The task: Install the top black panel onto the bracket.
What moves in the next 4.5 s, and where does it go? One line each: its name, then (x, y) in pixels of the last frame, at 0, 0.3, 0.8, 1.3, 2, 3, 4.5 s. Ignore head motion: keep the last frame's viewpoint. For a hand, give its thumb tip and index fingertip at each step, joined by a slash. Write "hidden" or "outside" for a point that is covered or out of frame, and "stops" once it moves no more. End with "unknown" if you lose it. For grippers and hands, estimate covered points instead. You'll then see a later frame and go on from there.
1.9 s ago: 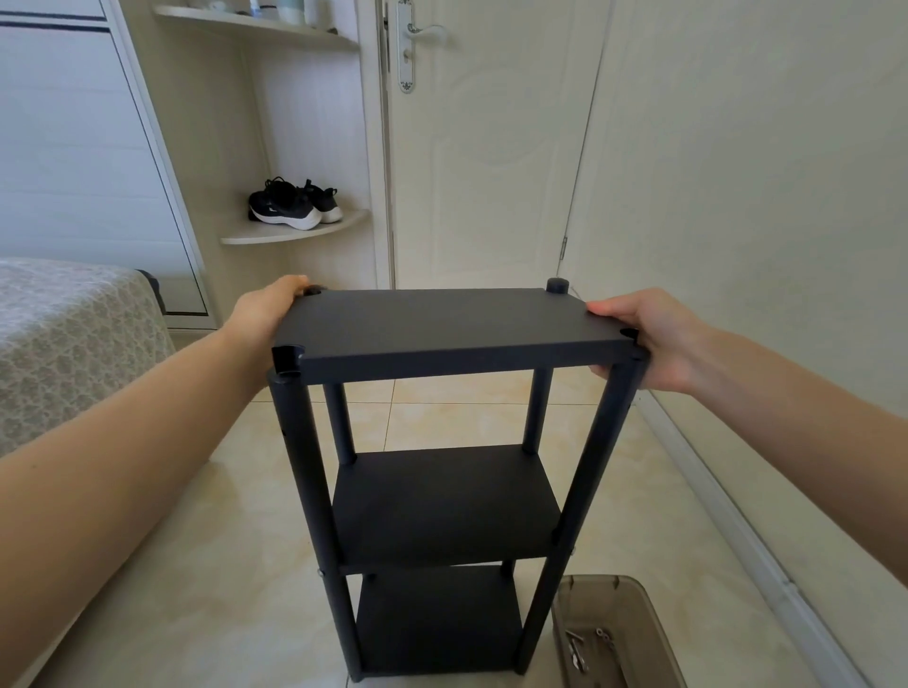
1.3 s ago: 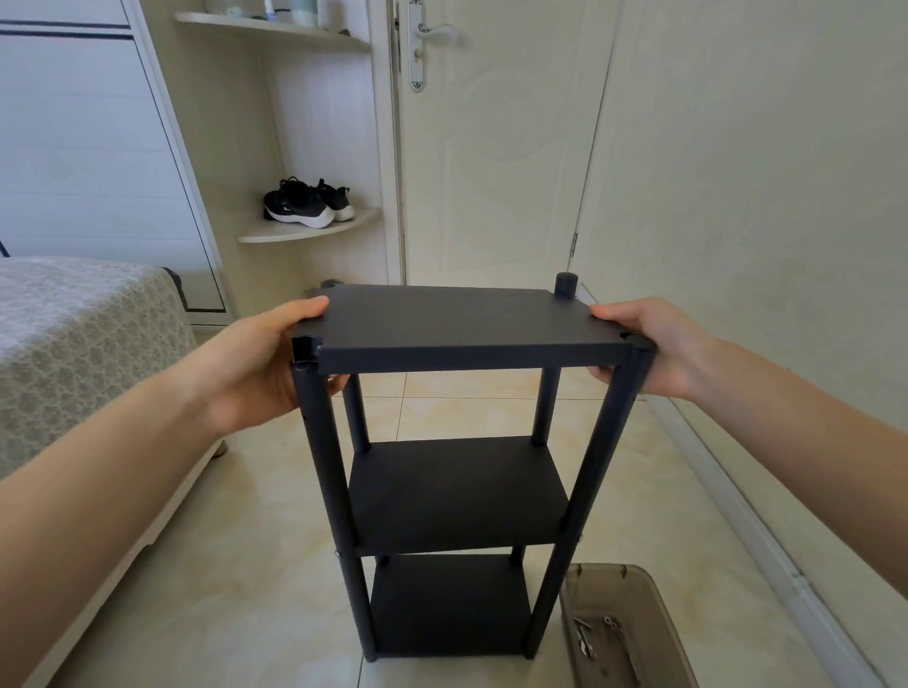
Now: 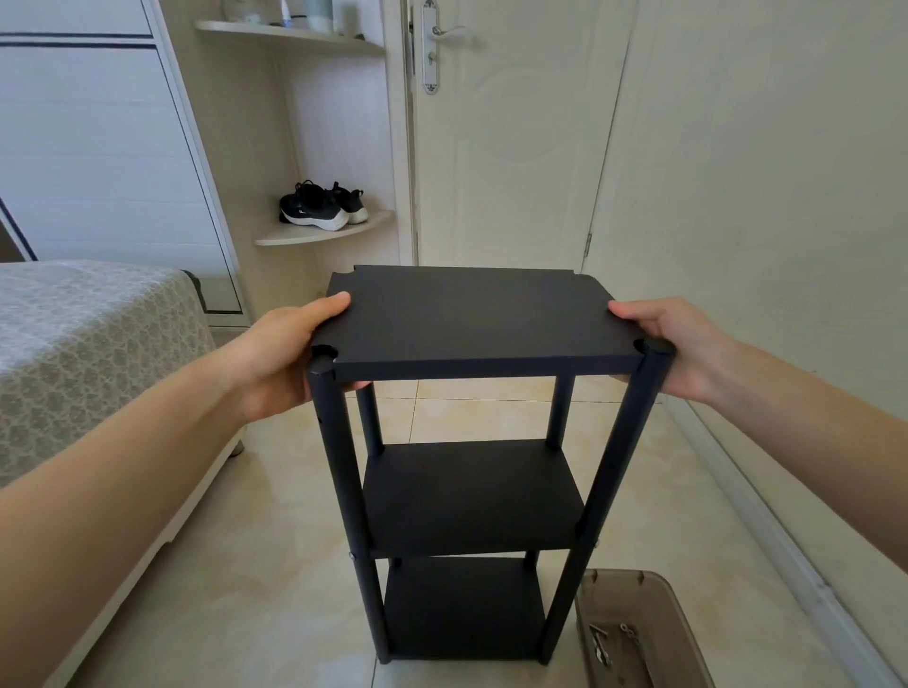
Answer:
black top panel: (477, 318) (478, 322) (470, 324) (457, 324) (484, 328) (525, 347) (519, 343)
black shelf rack frame: (471, 496) (471, 496) (468, 498) (463, 500) (476, 511) (489, 534) (515, 535)
left hand: (354, 298)/(371, 319) (355, 306)/(368, 323) (344, 302)/(349, 316) (356, 320)/(371, 336) (338, 288)/(360, 318) (427, 348)/(446, 374) (465, 358)/(481, 346)
right hand: (606, 312)/(588, 314) (605, 319)/(590, 323) (647, 325)/(626, 338) (515, 335)/(509, 362) (545, 343)/(522, 340) (598, 345)/(566, 327) (661, 325)/(636, 339)

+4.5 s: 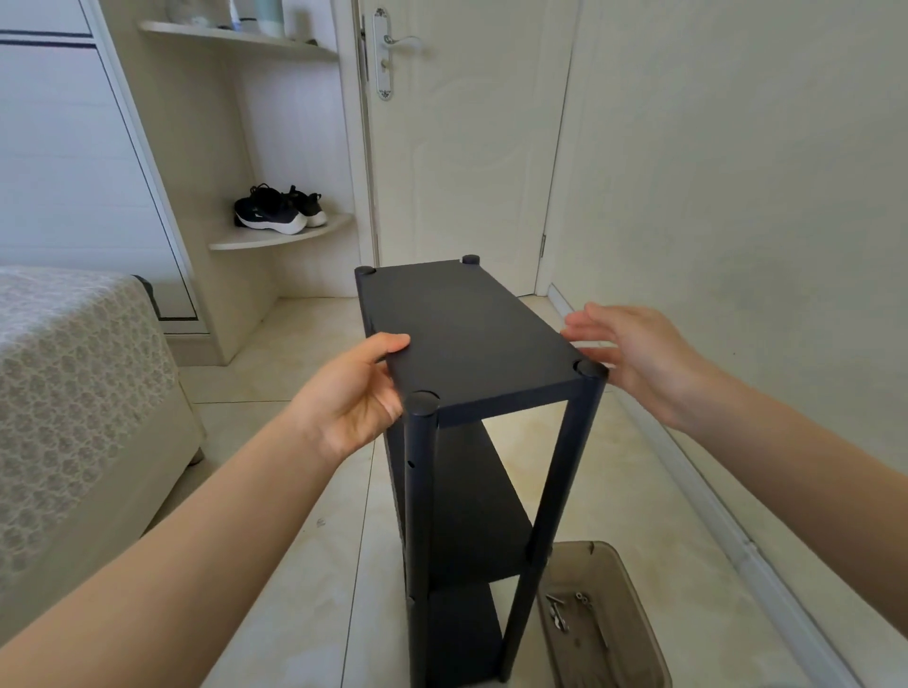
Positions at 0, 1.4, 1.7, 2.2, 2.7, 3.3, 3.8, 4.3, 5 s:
black top panel: (461, 329) (435, 348) (433, 351) (431, 355) (434, 362) stops
black shelf rack frame: (465, 504) (446, 493) (434, 488) (432, 491) (436, 488) (447, 500) (453, 508) (438, 496) (435, 494)
left hand: (413, 343)/(428, 333) (403, 349)/(410, 349) (371, 348)/(368, 345) (372, 355)/(368, 351) (371, 362)/(370, 360) (475, 402)/(459, 373) (476, 400)/(461, 377) (362, 363)/(369, 389) (293, 345)/(331, 388)
right hand: (582, 309)/(563, 323) (529, 370)/(520, 376) (530, 370)/(526, 375) (533, 372)/(535, 376) (532, 374)/(520, 383) (526, 388)/(515, 381) (522, 390)/(509, 380) (553, 384)/(534, 377) (580, 353)/(560, 364)

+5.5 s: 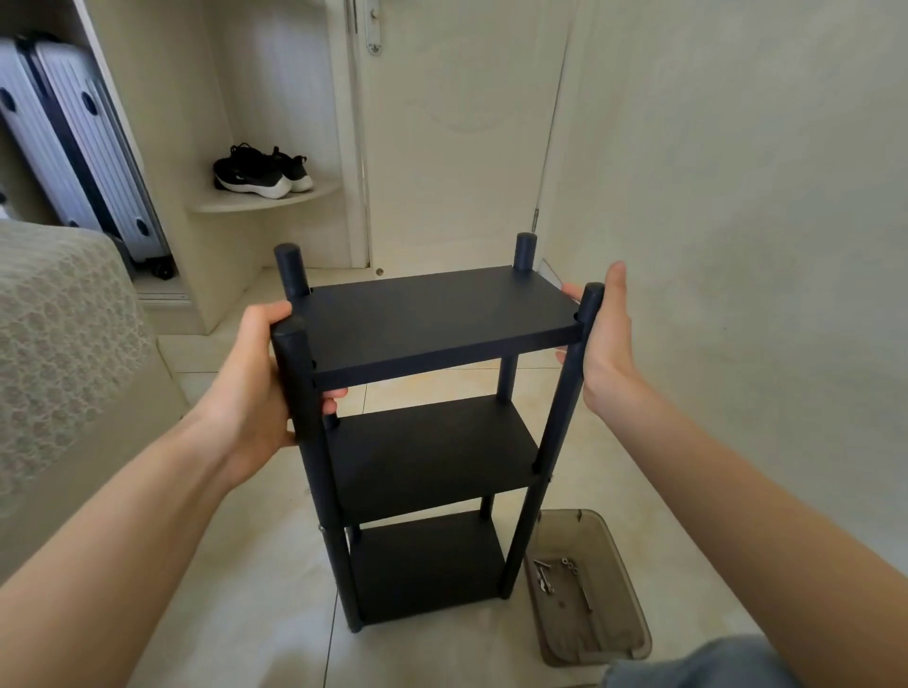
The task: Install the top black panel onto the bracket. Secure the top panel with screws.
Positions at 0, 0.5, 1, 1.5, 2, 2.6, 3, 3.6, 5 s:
black top panel: (433, 321) (423, 308) (410, 303) (436, 303) (430, 317) (437, 299) (462, 298) (468, 309) (453, 323)
black shelf rack frame: (430, 454) (426, 456) (422, 443) (447, 453) (440, 457) (453, 428) (473, 424) (475, 427) (467, 429)
translucent brown plastic bin: (585, 586) (585, 586) (585, 586) (585, 586) (585, 586) (585, 586) (585, 586) (566, 592) (512, 608)
left hand: (289, 304)/(342, 349) (303, 312)/(339, 333) (302, 324)/(331, 337) (407, 348)/(436, 369) (405, 365)/(424, 380) (419, 334)/(428, 341) (460, 329)/(476, 341) (479, 335)/(503, 354) (470, 352)/(490, 366)
right hand: (614, 263)/(559, 286) (590, 269)/(538, 289) (572, 267)/(572, 307) (478, 328)/(472, 330) (474, 335)/(468, 334) (529, 439)/(525, 446) (532, 555)/(538, 566) (518, 622)/(523, 599) (494, 621)/(488, 593)

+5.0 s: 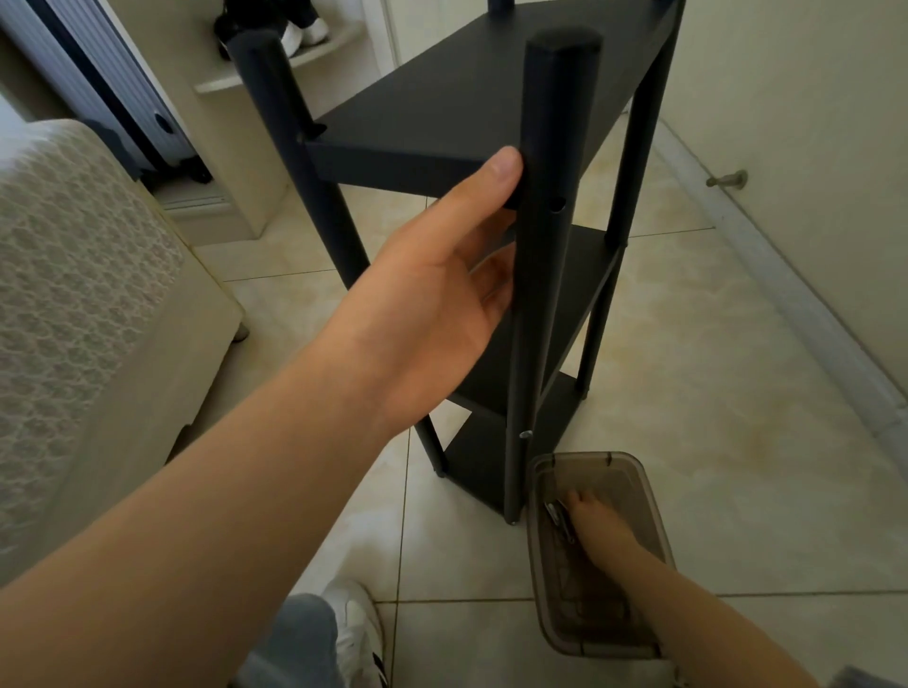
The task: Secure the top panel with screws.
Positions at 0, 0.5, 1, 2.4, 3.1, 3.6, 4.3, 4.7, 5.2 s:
black top panel: (475, 99) (484, 96) (494, 97) (487, 55) (467, 37) (467, 48) (463, 53) (461, 44) (459, 43)
black shelf rack frame: (518, 319) (522, 315) (532, 314) (516, 327) (493, 332) (493, 328) (486, 326) stops
silver screw: hidden hidden hidden (564, 284) (560, 224) (549, 217) (536, 215) stops
left hand: (517, 169)/(560, 186) (521, 171)/(565, 186) (516, 173)/(561, 183) (507, 182)/(519, 228) (498, 166)/(558, 180) (492, 181)/(538, 197) (484, 182)/(527, 215) (487, 183)/(527, 216) (491, 174)/(532, 202)
right hand: (575, 526)/(567, 495) (568, 530)/(560, 501) (573, 532)/(560, 500) (592, 331)/(570, 305) (572, 261)/(563, 232) (549, 240)/(544, 211) (535, 235)/(530, 207) (535, 228)/(535, 199) (530, 214)/(536, 213)

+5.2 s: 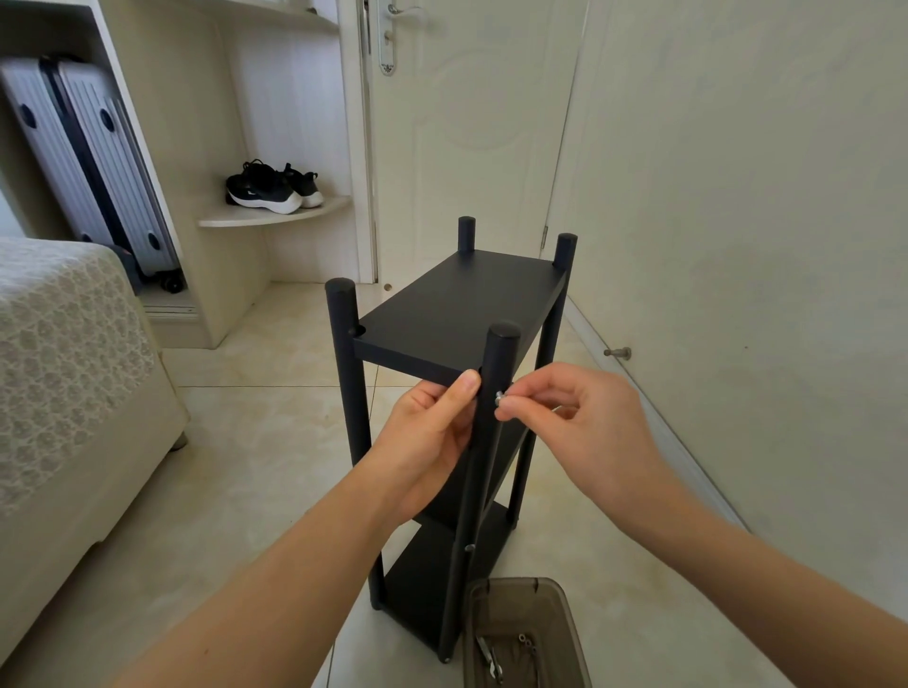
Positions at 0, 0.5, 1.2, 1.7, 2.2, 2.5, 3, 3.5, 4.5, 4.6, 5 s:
black top panel: (463, 306) (464, 305) (466, 297) (468, 299) (468, 304) (466, 312) (477, 316) (489, 316) (494, 323) (492, 317) (482, 308)
black shelf rack frame: (463, 457) (469, 459) (460, 460) (459, 462) (456, 456) (461, 457) (475, 453) (494, 442) (500, 444) (499, 445) (482, 453)
translucent brown plastic bin: (524, 641) (524, 641) (524, 641) (524, 641) (524, 641) (524, 641) (524, 641) (524, 641) (548, 651) (546, 647) (522, 609)
left hand: (475, 372)/(494, 385) (473, 368)/(495, 369) (510, 390)/(483, 346) (514, 391)/(493, 321) (507, 385)/(492, 354) (508, 381)/(488, 354) (506, 377)/(488, 354) (516, 375)/(497, 348) (518, 375)/(501, 346) (521, 377)/(504, 349) (528, 381)/(511, 342)
right hand: (495, 397)/(498, 396) (480, 389)/(499, 327) (510, 364)/(495, 333) (506, 341)/(486, 346) (515, 420)/(501, 418) (516, 537)/(511, 542) (515, 627)/(513, 633) (511, 633)/(512, 651) (522, 621)/(517, 619) (525, 613)/(523, 612) (523, 521)/(523, 522)

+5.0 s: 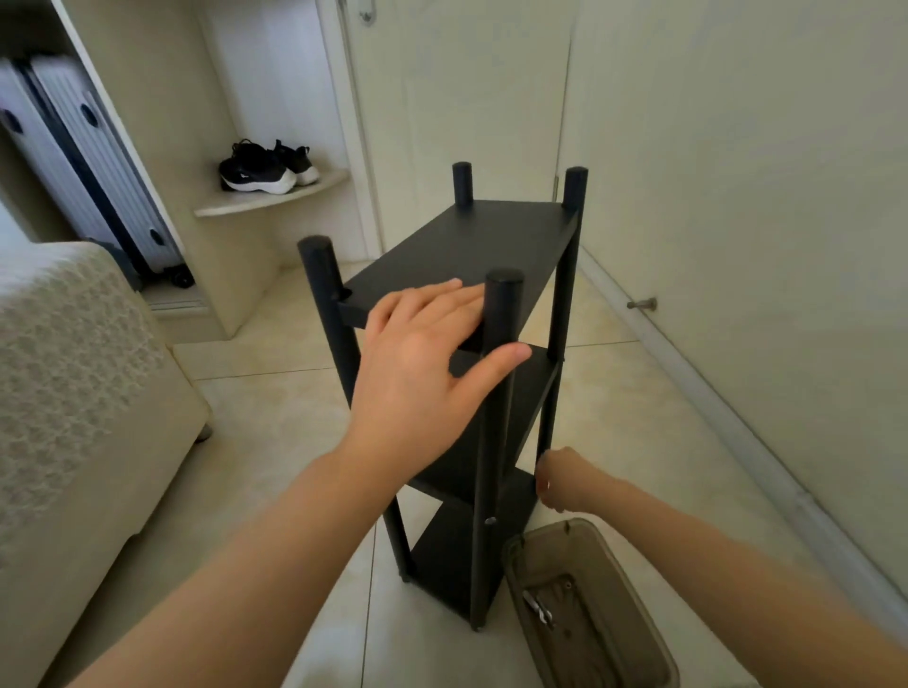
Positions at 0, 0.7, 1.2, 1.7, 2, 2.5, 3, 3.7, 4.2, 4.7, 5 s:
black top panel: (465, 255) (413, 239) (323, 237) (204, 258) (135, 303) (164, 476) (208, 571) (218, 582) stops
black shelf rack frame: (480, 423) (432, 416) (385, 385) (299, 389) (271, 409) (310, 455) (332, 499) (337, 511) (327, 509) stops
small metal nut: hidden hidden hidden hidden hidden hidden hidden hidden (253, 617) (261, 624) (252, 645)
left hand: (526, 335)/(506, 294) (446, 303)/(438, 269) (323, 260)/(330, 258) (196, 266)/(195, 257) (129, 320)/(125, 326) (158, 515)/(170, 510) (214, 637)/(203, 605) (226, 681)/(222, 646) (226, 680)/(225, 649) (236, 668)/(241, 606) (239, 669)/(240, 604)
right hand: (547, 488)/(547, 489) (470, 369)/(462, 374) (390, 366)/(368, 376) (302, 356)/(287, 371) (258, 377)/(251, 390) (284, 470)/(283, 475) (312, 548)/(313, 554) (320, 587)/(324, 588) (256, 615)/(246, 619) (259, 625)/(255, 631) (250, 640)/(244, 653)

